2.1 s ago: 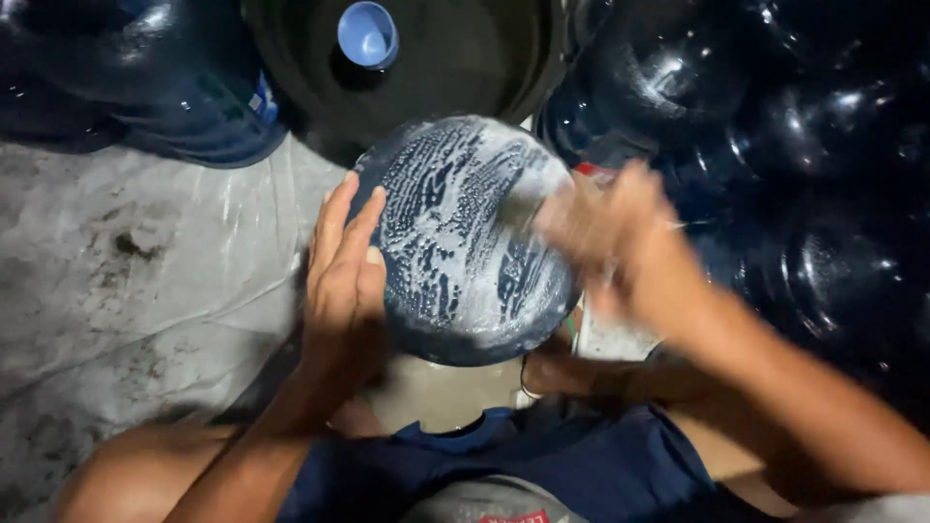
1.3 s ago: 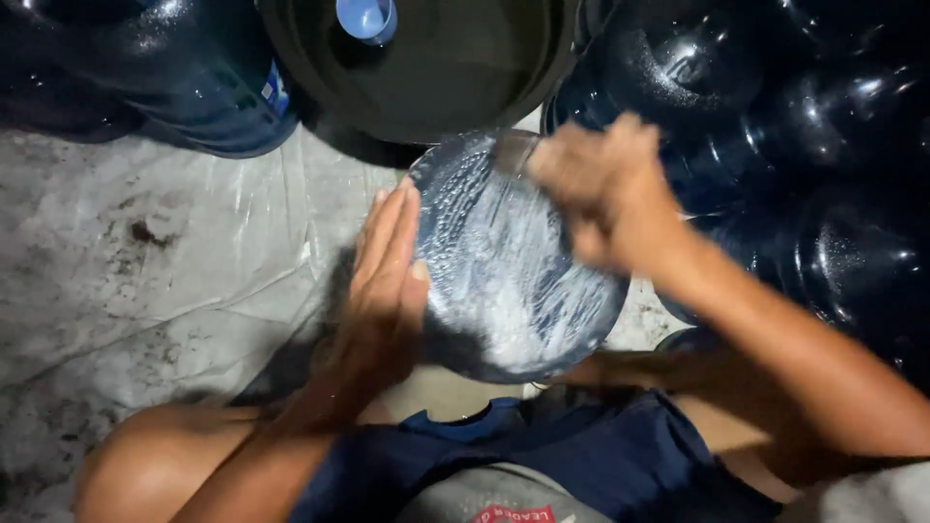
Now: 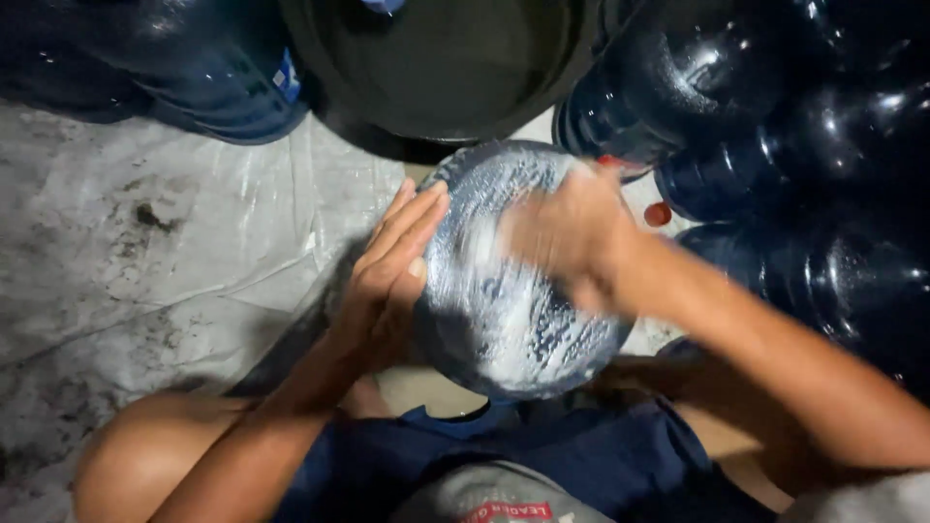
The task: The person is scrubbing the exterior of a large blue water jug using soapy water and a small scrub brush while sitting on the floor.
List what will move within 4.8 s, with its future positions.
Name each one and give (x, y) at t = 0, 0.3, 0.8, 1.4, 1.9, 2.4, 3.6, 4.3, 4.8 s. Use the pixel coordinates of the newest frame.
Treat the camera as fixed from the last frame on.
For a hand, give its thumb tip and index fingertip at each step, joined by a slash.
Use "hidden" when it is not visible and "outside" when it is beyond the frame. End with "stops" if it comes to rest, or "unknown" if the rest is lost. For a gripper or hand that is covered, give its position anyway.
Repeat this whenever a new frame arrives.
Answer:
large soapy blue water jug: (525, 269) (527, 266) (517, 245) (529, 261) (523, 263) (502, 234) (489, 235) (508, 243) (506, 249)
small dark scrub brush: (501, 240) (489, 288) (560, 182) (632, 172) (676, 264) (573, 311) (592, 275) (616, 229) (595, 286)
left hand: (415, 269)/(439, 205) (413, 262)/(435, 201) (403, 261)/(432, 196) (418, 274)/(433, 216) (496, 344)/(505, 269) (512, 312)/(505, 250) (533, 366)/(499, 284) (533, 385)/(517, 298) (516, 388)/(505, 307)
right hand: (537, 247)/(494, 234) (547, 290)/(487, 288) (598, 228)/(562, 186) (678, 245)/(647, 189) (664, 317)/(693, 275) (573, 351)/(585, 309) (597, 313)/(611, 283) (647, 298)/(624, 247) (638, 335)/(614, 300)

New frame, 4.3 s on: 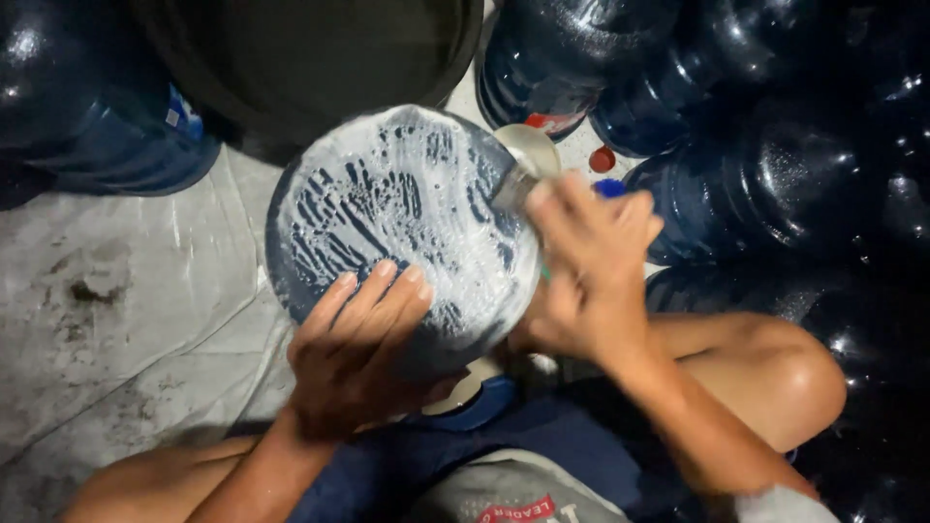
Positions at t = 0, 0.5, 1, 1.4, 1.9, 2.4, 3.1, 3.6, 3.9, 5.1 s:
large soapy blue water jug: (404, 237) (408, 243) (406, 236) (398, 237) (416, 233) (417, 228) (379, 218) (372, 221) (366, 216) (389, 231)
small dark scrub brush: (520, 195) (515, 258) (558, 246) (519, 196) (493, 252) (471, 323) (509, 309) (498, 234) (481, 275) (555, 251)
left hand: (461, 375)/(428, 291) (449, 381)/(421, 302) (441, 381)/(417, 309) (427, 375)/(403, 301) (470, 354)/(427, 260) (473, 352)/(428, 260) (472, 325)/(397, 240) (445, 327)/(396, 251) (419, 340)/(381, 250) (420, 354)/(410, 273)
right hand: (569, 257)/(529, 213) (570, 296)/(534, 267) (555, 283)/(577, 237) (543, 245)/(535, 203) (544, 304)/(497, 268) (548, 341)/(501, 290) (502, 324)/(535, 296) (524, 280)/(517, 241) (535, 301)/(510, 264) (539, 287)/(566, 248)

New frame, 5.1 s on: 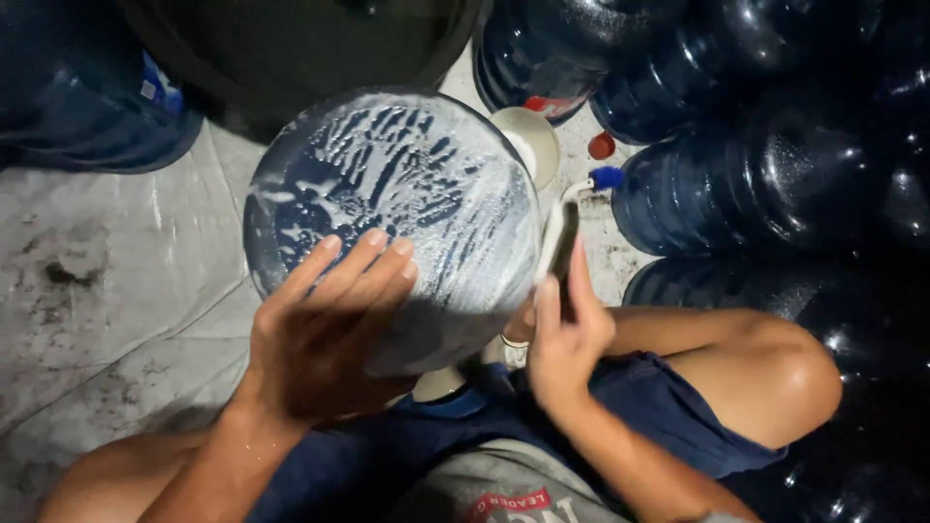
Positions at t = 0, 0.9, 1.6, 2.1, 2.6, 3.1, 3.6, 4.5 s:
large soapy blue water jug: (391, 228) (366, 203) (345, 207) (355, 215) (372, 226) (356, 215) (362, 221) (368, 213)
small dark scrub brush: (561, 247) (517, 202) (464, 250) (529, 218) (469, 195) (474, 284) (530, 196) (481, 271)
left hand: (423, 360)/(412, 273) (422, 303)/(392, 221) (431, 325)/(389, 236) (384, 303)/(393, 249) (404, 349)/(410, 268) (424, 328)/(397, 244) (403, 346)/(407, 267) (424, 318)/(413, 236)
right hand: (543, 284)/(572, 245) (521, 269)/(514, 230) (505, 276)/(507, 238) (518, 265)/(540, 228) (521, 233)/(476, 206) (520, 303)/(504, 268) (529, 240)/(543, 196) (512, 304)/(519, 265)

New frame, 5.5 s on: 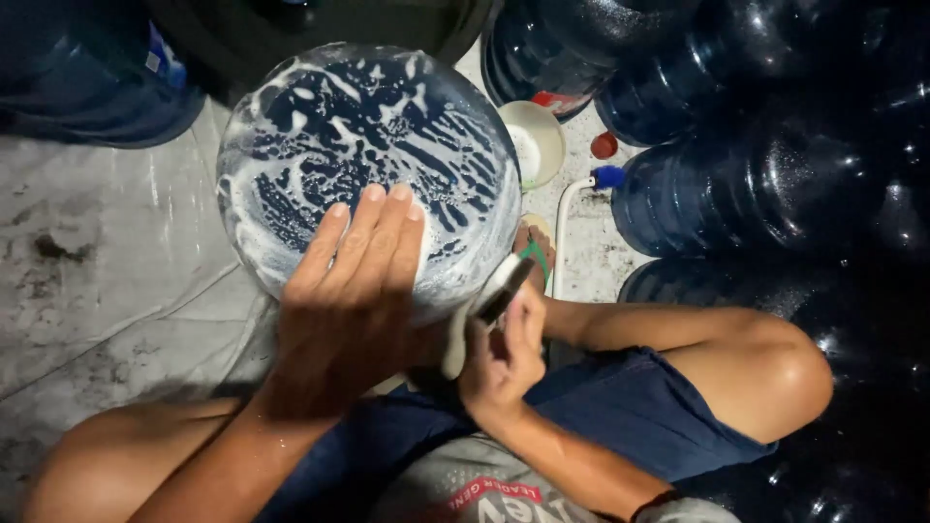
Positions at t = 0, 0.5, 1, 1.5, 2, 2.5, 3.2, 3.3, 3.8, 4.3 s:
large soapy blue water jug: (369, 186) (362, 184) (370, 202) (374, 203) (383, 219) (377, 177) (353, 178) (346, 176) (364, 182) (358, 178)
small dark scrub brush: (501, 293) (523, 194) (535, 227) (487, 223) (502, 219) (539, 200) (495, 227) (496, 222) (491, 152) (512, 161)
left hand: (470, 318)/(419, 214) (425, 288)/(416, 216) (424, 314)/(419, 242) (425, 317)/(421, 251) (409, 350)/(414, 268) (430, 295)/(414, 228) (389, 288)/(390, 230) (432, 302)/(392, 213) (399, 305)/(419, 247) (394, 268)/(391, 215)
right hand: (490, 304)/(528, 276) (527, 248)/(534, 206) (529, 264)/(552, 222) (542, 256)/(510, 207) (523, 283)/(518, 220) (527, 247)/(555, 204) (512, 261)/(517, 218) (508, 254)/(519, 212) (529, 202)/(514, 155) (536, 222)/(514, 185)

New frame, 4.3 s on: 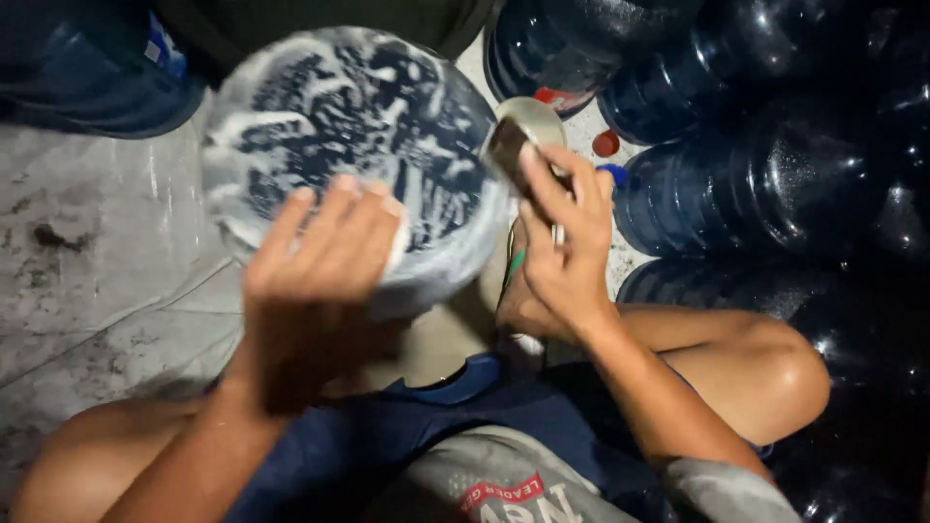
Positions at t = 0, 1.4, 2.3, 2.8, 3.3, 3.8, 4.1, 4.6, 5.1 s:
large soapy blue water jug: (356, 173) (351, 185) (331, 179) (338, 186) (323, 188) (319, 190) (313, 180) (338, 194) (335, 198)
small dark scrub brush: (511, 157) (495, 259) (504, 171) (464, 292) (484, 269) (500, 168) (480, 195) (484, 155) (480, 187)
left hand: (391, 264)/(389, 211) (407, 312)/(392, 237) (414, 289)/(390, 218) (439, 330)/(394, 229) (410, 292)/(390, 226) (362, 303)/(373, 253) (355, 275)/(368, 236) (384, 306)/(403, 257) (413, 308)/(375, 227)
right hand: (534, 219)/(513, 181) (506, 276)/(519, 244) (522, 240)/(509, 201) (484, 310)/(475, 284) (463, 290)/(510, 257) (520, 235)/(496, 188) (485, 253)/(482, 208) (513, 193)/(482, 140) (515, 254)/(488, 198)

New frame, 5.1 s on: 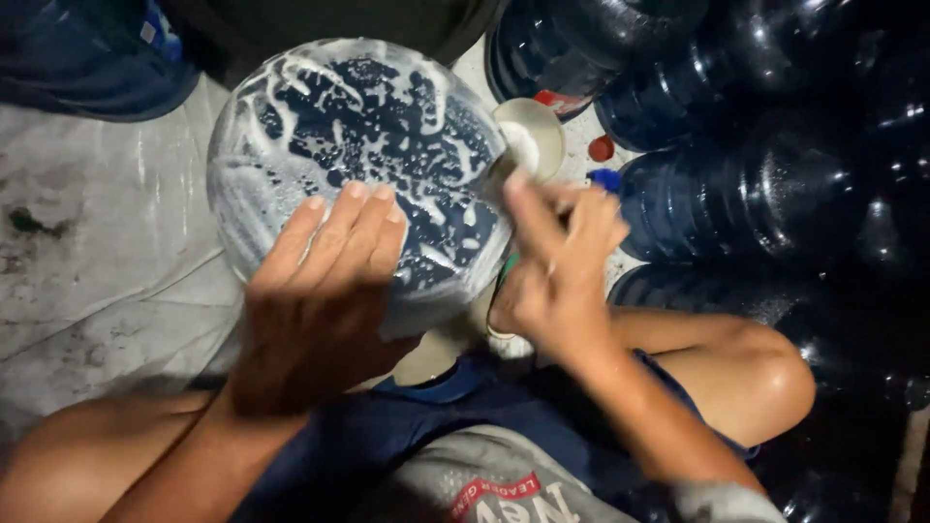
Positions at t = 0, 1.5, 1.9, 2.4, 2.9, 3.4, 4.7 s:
large soapy blue water jug: (362, 186) (343, 191) (336, 195) (373, 203) (349, 182) (333, 189) (373, 230)
small dark scrub brush: (501, 185) (520, 211) (433, 186) (515, 166) (496, 285) (497, 136) (220, 180)
left hand: (433, 300)/(399, 217) (411, 323)/(392, 238) (404, 318)/(392, 250) (436, 355)/(381, 223) (423, 310)/(365, 202) (396, 300)/(390, 227) (439, 322)/(437, 311)
right hand: (531, 253)/(510, 195) (507, 250)/(539, 201) (486, 214)/(467, 161) (526, 219)/(520, 175) (488, 300)/(519, 269) (502, 169)/(514, 118) (329, 203)/(227, 154)

